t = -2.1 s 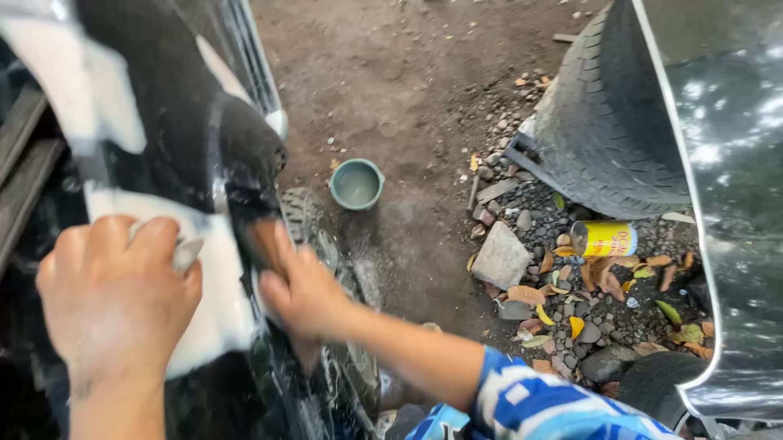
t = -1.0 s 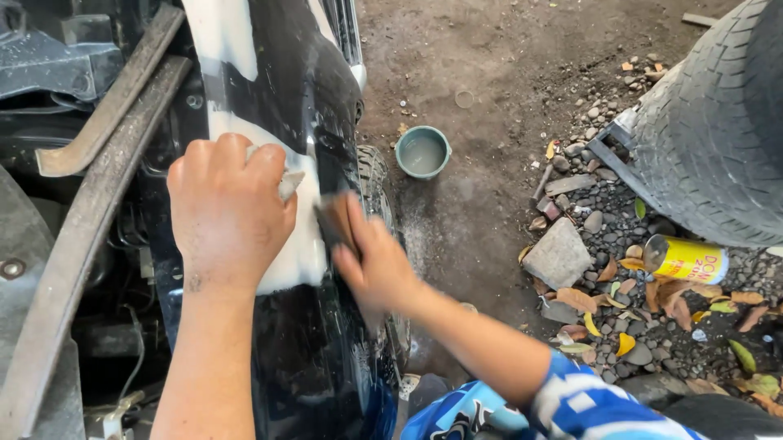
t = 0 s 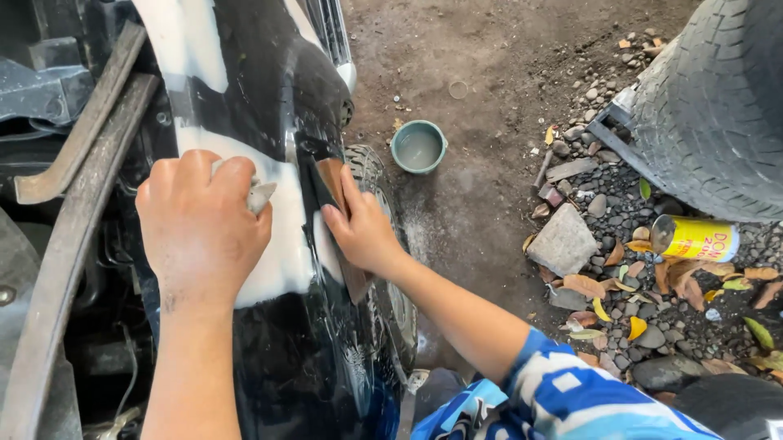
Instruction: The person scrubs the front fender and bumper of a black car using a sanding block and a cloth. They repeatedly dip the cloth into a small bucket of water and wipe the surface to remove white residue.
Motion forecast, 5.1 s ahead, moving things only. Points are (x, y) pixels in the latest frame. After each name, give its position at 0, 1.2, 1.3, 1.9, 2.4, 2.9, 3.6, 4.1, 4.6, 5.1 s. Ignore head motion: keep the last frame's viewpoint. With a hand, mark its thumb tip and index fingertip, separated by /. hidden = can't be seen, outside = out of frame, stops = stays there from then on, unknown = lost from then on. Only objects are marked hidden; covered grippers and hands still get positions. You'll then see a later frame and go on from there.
wooden sanding block wrapped in sandpaper: (343, 227) (349, 256) (351, 257) (347, 321) (340, 261) (337, 224) (341, 293) (346, 276) (346, 236) (344, 229)
right hand: (328, 212)/(347, 166) (335, 249)/(354, 199) (334, 244)/(355, 196) (337, 323)/(352, 260) (326, 255)/(342, 198) (326, 214)/(345, 168) (325, 294)/(343, 227) (336, 270)/(352, 214) (332, 231)/(348, 180) (330, 226)/(350, 177)

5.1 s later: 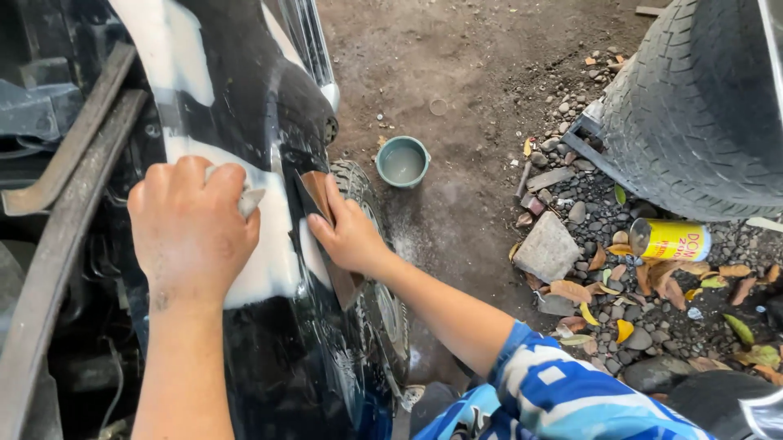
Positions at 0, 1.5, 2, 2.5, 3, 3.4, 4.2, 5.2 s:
wooden sanding block wrapped in sandpaper: (328, 236) (345, 241) (356, 203) (336, 190) (331, 188) (329, 177) (330, 161) (331, 185)
small gray cloth: (250, 199) (270, 216) (291, 218) (311, 220) (309, 220) (306, 210) (305, 194) (308, 214)
left hand: (247, 205)/(234, 194) (285, 211)/(251, 195) (354, 248)/(325, 223) (348, 234)/(306, 218) (342, 230)/(302, 216) (339, 221)/(298, 206) (341, 222)/(297, 202) (343, 229)/(313, 203)
right hand: (314, 233)/(332, 185) (332, 222)/(359, 181) (363, 235)/(376, 187) (468, 250)/(457, 241) (482, 223)/(442, 209) (397, 131)/(441, 41) (432, 183)/(414, 174) (315, 289)/(347, 159)

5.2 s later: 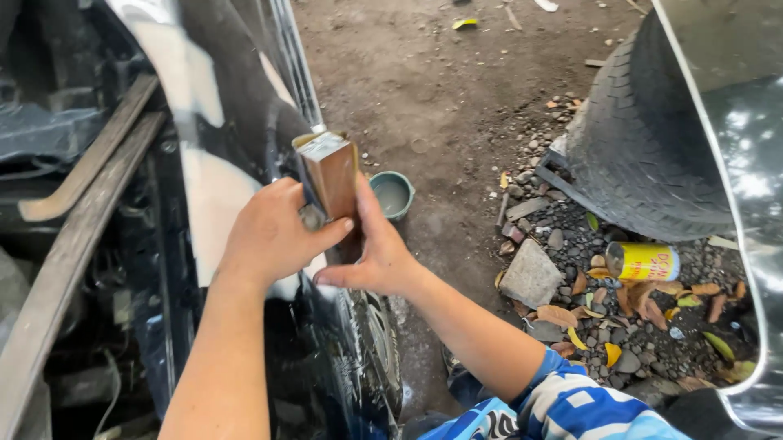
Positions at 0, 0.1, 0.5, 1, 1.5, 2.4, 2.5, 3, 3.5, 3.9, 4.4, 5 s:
wooden sanding block wrapped in sandpaper: (332, 189) (331, 187) (344, 254) (333, 289) (326, 240) (328, 268) (333, 303) (335, 287) (330, 237) (325, 238) (329, 265) (347, 316)
small gray cloth: (311, 218) (312, 217) (277, 194) (269, 200) (260, 206) (263, 194) stops
left hand: (343, 230)/(314, 209) (343, 227)/(318, 209) (277, 206)/(259, 193) (260, 266)/(256, 268) (255, 229)/(241, 214) (260, 198)/(239, 192) (262, 198)/(240, 190) (264, 195)/(242, 190) (263, 199)/(241, 195) (264, 202)/(242, 195) (263, 198)/(243, 192) (260, 201)/(241, 199)
right hand: (319, 284)/(345, 165) (314, 274)/(342, 162) (332, 248)/(336, 209) (321, 285)/(330, 240) (314, 237)/(327, 199) (311, 256)/(325, 213) (325, 292)/(336, 243) (328, 279)/(340, 232) (317, 227)/(331, 192) (314, 228)/(328, 192) (317, 253)/(333, 213) (339, 317)/(348, 265)

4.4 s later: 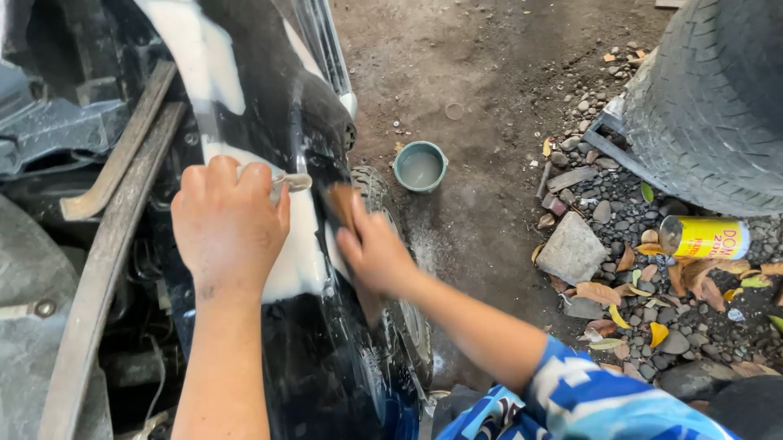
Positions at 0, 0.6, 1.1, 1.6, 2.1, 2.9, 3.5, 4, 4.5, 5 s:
wooden sanding block wrapped in sandpaper: (354, 251) (372, 304) (367, 266) (371, 252) (374, 276) (374, 252) (380, 281) (370, 240) (364, 202) (370, 220)
right hand: (341, 239)/(357, 197) (364, 305)/(372, 251) (357, 261)/(366, 215) (361, 257)/(368, 211) (370, 281)/(370, 236) (372, 258)/(373, 216) (382, 293)/(380, 251) (367, 247)/(367, 204) (361, 216)/(365, 176) (363, 228)/(367, 189)

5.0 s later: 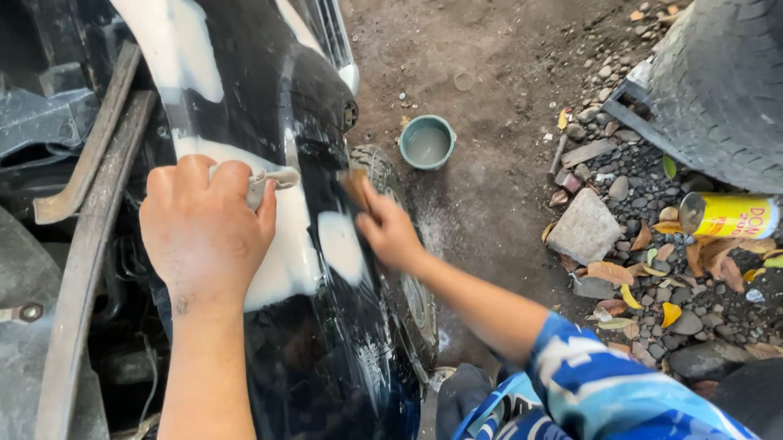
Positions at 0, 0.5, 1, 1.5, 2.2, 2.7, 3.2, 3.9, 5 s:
wooden sanding block wrapped in sandpaper: (367, 213) (381, 259) (373, 285) (363, 280) (349, 303) (343, 277) (352, 251) (351, 232) (393, 270)
small gray cloth: (270, 181) (269, 180) (274, 178) (275, 182) (267, 184) (271, 191) (274, 198) (276, 218) (331, 281)
left hand: (269, 186)/(246, 190) (263, 186)/(241, 191) (269, 188)/(245, 192) (271, 190)/(247, 187) (265, 194)/(239, 192) (267, 195)/(241, 193) (269, 201)/(241, 196) (252, 203)/(251, 190) (346, 251)/(331, 240)
right hand: (360, 222)/(364, 180) (380, 270)/(381, 226) (378, 297)/(372, 252) (357, 284)/(362, 233) (341, 286)/(350, 231) (329, 262)/(343, 205) (340, 224)/(341, 188) (342, 218)/(344, 183) (425, 271)/(395, 233)

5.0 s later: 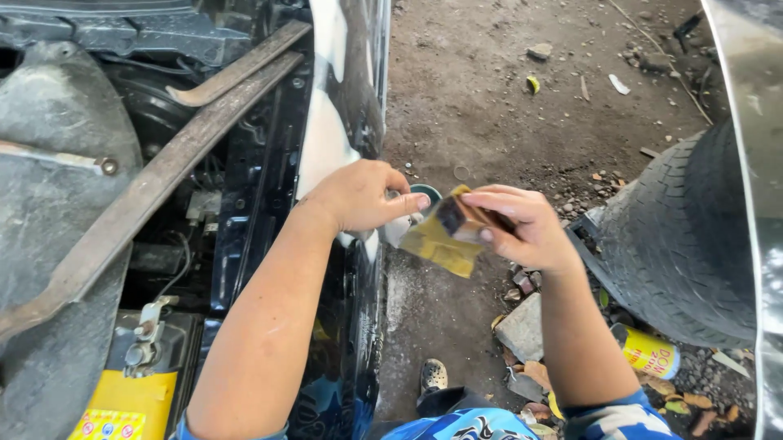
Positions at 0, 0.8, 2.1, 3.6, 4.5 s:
wooden sanding block wrapped in sandpaper: (455, 227) (451, 193) (380, 249) (387, 253) (397, 231)
small gray cloth: (394, 230) (403, 220) (361, 188) (377, 156) (381, 151)
left hand: (421, 206)/(401, 201) (426, 165)/(433, 192) (347, 184)/(340, 182) (368, 152)/(364, 146) (373, 156)/(367, 148)
right hand: (480, 234)/(467, 199) (439, 216)/(459, 177) (373, 229)/(394, 200) (385, 223)/(407, 197) (390, 204)/(407, 179)

